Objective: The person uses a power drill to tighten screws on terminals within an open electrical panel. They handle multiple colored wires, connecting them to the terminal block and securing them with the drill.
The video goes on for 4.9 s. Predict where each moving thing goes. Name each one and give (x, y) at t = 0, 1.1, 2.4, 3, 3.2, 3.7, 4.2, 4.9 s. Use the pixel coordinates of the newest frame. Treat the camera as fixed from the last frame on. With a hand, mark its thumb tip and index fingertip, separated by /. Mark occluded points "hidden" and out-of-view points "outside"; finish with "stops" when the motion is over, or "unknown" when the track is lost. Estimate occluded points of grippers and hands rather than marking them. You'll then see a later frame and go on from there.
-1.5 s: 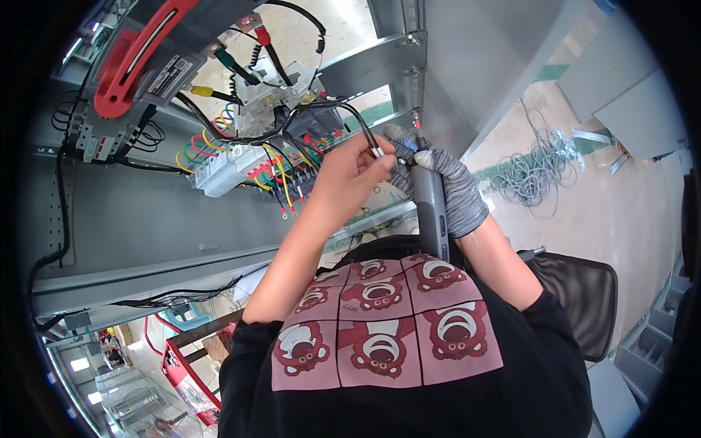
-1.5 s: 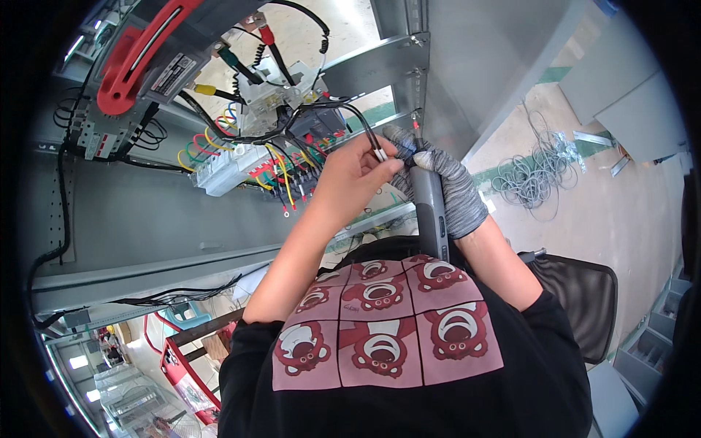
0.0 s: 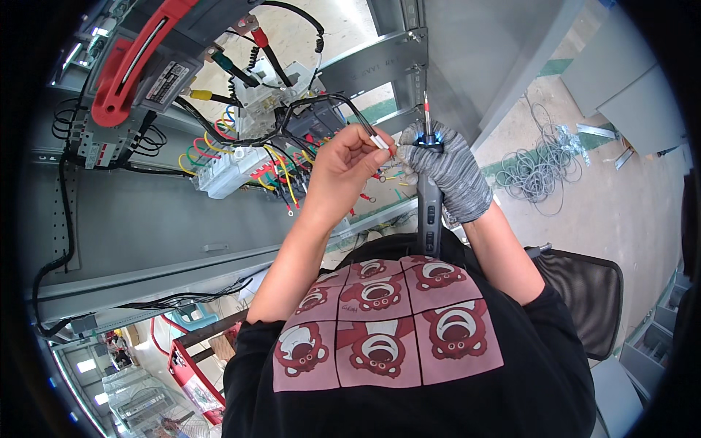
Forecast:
gray cordless electric screwdriver: (429, 195) (416, 190) (349, 167) (355, 160) (359, 159) (356, 169) stops
black wires with white sleeves and red terminals: (364, 122) (350, 111) (301, 107) (304, 101) (305, 100) (296, 128) (309, 107) (308, 115)
left hand: (386, 152)/(381, 151) (355, 140)/(355, 130) (290, 71)/(288, 56) (283, 137)/(278, 125) (287, 137)/(281, 108) (274, 148)/(264, 141) (263, 114)/(243, 103) (309, 131)/(305, 121)
right hand: (401, 147)/(404, 141) (383, 145)/(381, 150) (321, 122)/(324, 122) (333, 118)/(334, 118) (336, 119)/(338, 118) (326, 138)/(329, 135) (326, 129)/(328, 126) (328, 125)/(331, 126)

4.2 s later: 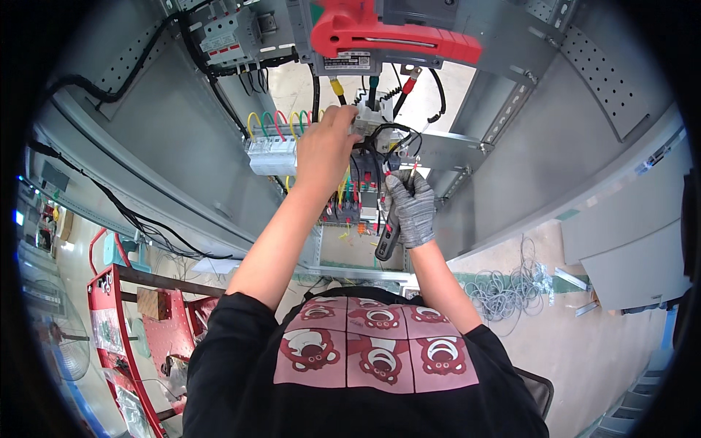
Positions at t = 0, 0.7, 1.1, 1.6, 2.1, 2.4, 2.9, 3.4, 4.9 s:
gray cordless electric screwdriver: (395, 217) (392, 219) (392, 219) (396, 234) (404, 231) (400, 235) (403, 243) (407, 238) (392, 226)
left hand: (356, 135)/(351, 117) (381, 172)/(380, 162) (381, 166)/(384, 168) (386, 185)/(381, 182) (389, 182)/(385, 177) (386, 175)/(385, 172) (382, 169)/(381, 163) (377, 169)/(377, 162) (376, 155)/(370, 152)
right hand: (388, 178)/(390, 177) (392, 176)/(393, 178) (390, 176)/(390, 176) (391, 184)/(386, 183) (398, 175)/(391, 178) (395, 209)/(389, 209) (400, 244)/(395, 227) (408, 226)/(397, 234) (389, 210)/(378, 218)

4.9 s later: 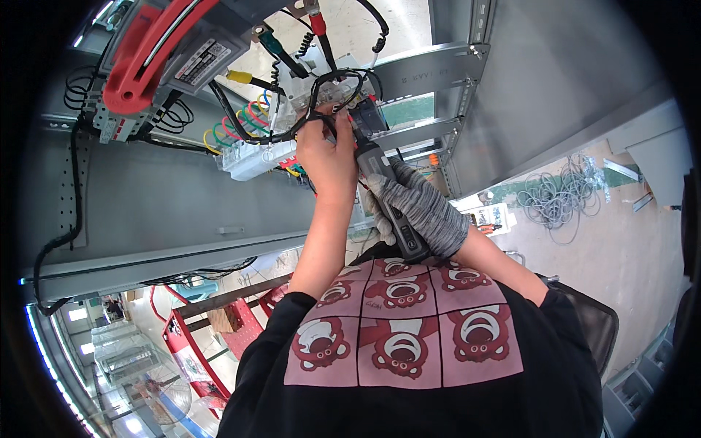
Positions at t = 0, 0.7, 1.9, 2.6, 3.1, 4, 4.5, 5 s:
gray cordless electric screwdriver: (386, 194) (384, 198) (382, 195) (379, 197) (369, 198) (395, 188) (393, 188) (379, 167)
left hand: (342, 113)/(335, 112) (338, 108)/(332, 124) (338, 112)/(334, 120) (350, 121)/(371, 112) (325, 101)/(338, 95) stops
right hand: (373, 180)/(368, 189) (389, 187)/(363, 186) (381, 198)/(363, 175) (378, 193)/(360, 179) (365, 190)/(346, 181) (392, 170)/(372, 173) (380, 178)/(361, 162) (368, 186)/(377, 126)

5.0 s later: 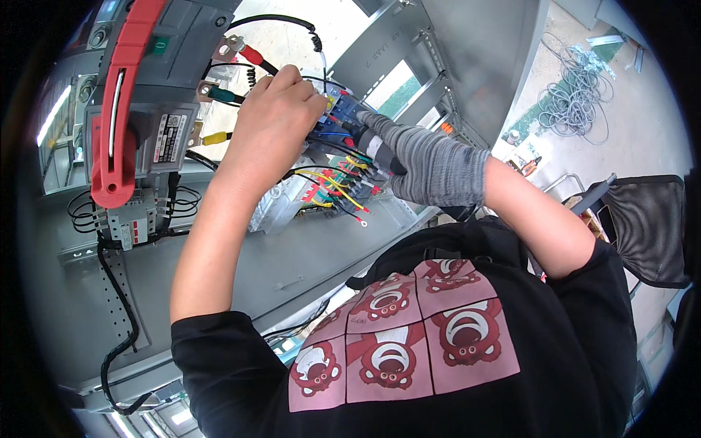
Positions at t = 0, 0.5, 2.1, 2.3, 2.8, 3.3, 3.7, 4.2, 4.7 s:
gray cordless electric screwdriver: (386, 153) (428, 200) (418, 141) (418, 141) (423, 133) (422, 131) (421, 129) (427, 118) (425, 115)
left hand: (298, 118)/(312, 106) (309, 120)/(315, 106) (336, 79)/(332, 79) (337, 80)/(332, 79) (332, 79)/(337, 79) (330, 79)/(338, 78) (319, 75)/(340, 67) (305, 79)/(320, 73) (308, 78)/(315, 74)
right hand: (385, 176)/(362, 117) (409, 200)/(402, 200) (417, 143)/(407, 144) (417, 142)/(408, 144) (425, 129)/(413, 142) (432, 130)/(414, 141) (430, 129)/(406, 133) (429, 118)/(410, 127) (416, 112)/(422, 125)

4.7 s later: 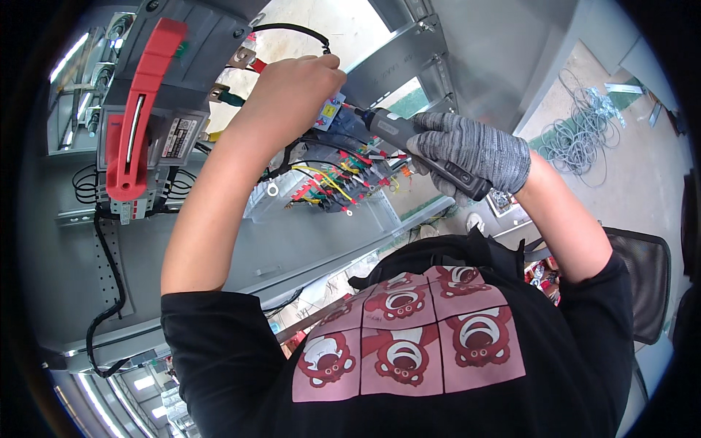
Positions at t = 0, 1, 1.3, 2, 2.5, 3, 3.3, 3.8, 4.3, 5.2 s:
gray cordless electric screwdriver: (418, 147) (416, 145) (416, 145) (442, 150) (451, 174) (453, 185) (447, 190) (444, 191) (446, 198) (386, 216)
black wires with white sleeves and red terminals: hidden hidden hidden (334, 83) (327, 95) hidden hidden hidden hidden (286, 105)
left hand: (318, 88)/(325, 86) (315, 88)/(324, 85) (315, 87)/(324, 84) (319, 80)/(330, 72) (320, 85)/(317, 84) (322, 86)/(320, 83) (319, 86)/(320, 87) (321, 85)/(326, 81) (308, 122)/(318, 110) (376, 221)/(404, 183)
right hand: (410, 144)/(414, 155) (407, 144)/(413, 158) (405, 144)/(410, 153) (437, 170)/(434, 133) (442, 192)/(449, 158) (446, 202)/(448, 163) (443, 205)/(446, 166) (443, 207)/(440, 170) (441, 215)/(438, 176) (386, 244)/(385, 187)

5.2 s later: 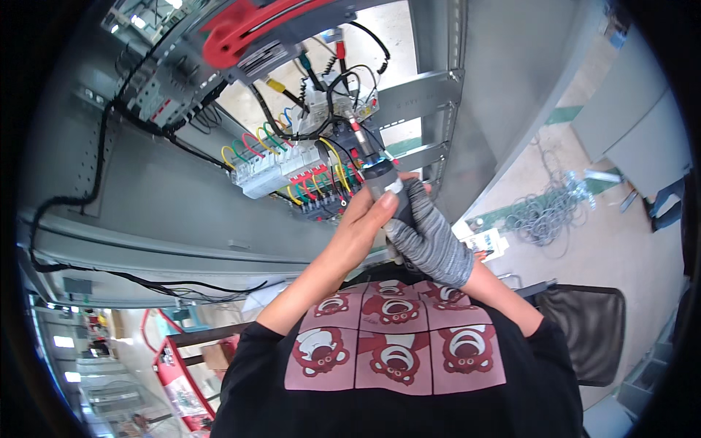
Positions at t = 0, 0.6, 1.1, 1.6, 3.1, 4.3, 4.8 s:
gray cordless electric screwdriver: (392, 199) (337, 167) (377, 163) (343, 192) (350, 195) (330, 238) (328, 237)
black wires with white sleeves and red terminals: (352, 82) (364, 87) (369, 88) (353, 89) (349, 109) stops
left hand: (391, 191)/(412, 178) (343, 169)/(339, 148) (388, 169)/(383, 148) (352, 185)/(366, 170) (362, 189)/(367, 170) (342, 239)/(348, 225) (339, 243)/(346, 229)
right hand: (386, 224)/(393, 180) (368, 116)/(382, 115) (385, 112)/(393, 106) (377, 110)/(379, 105) (395, 85)/(393, 82) (354, 57)/(360, 49) (377, 84)/(385, 74)

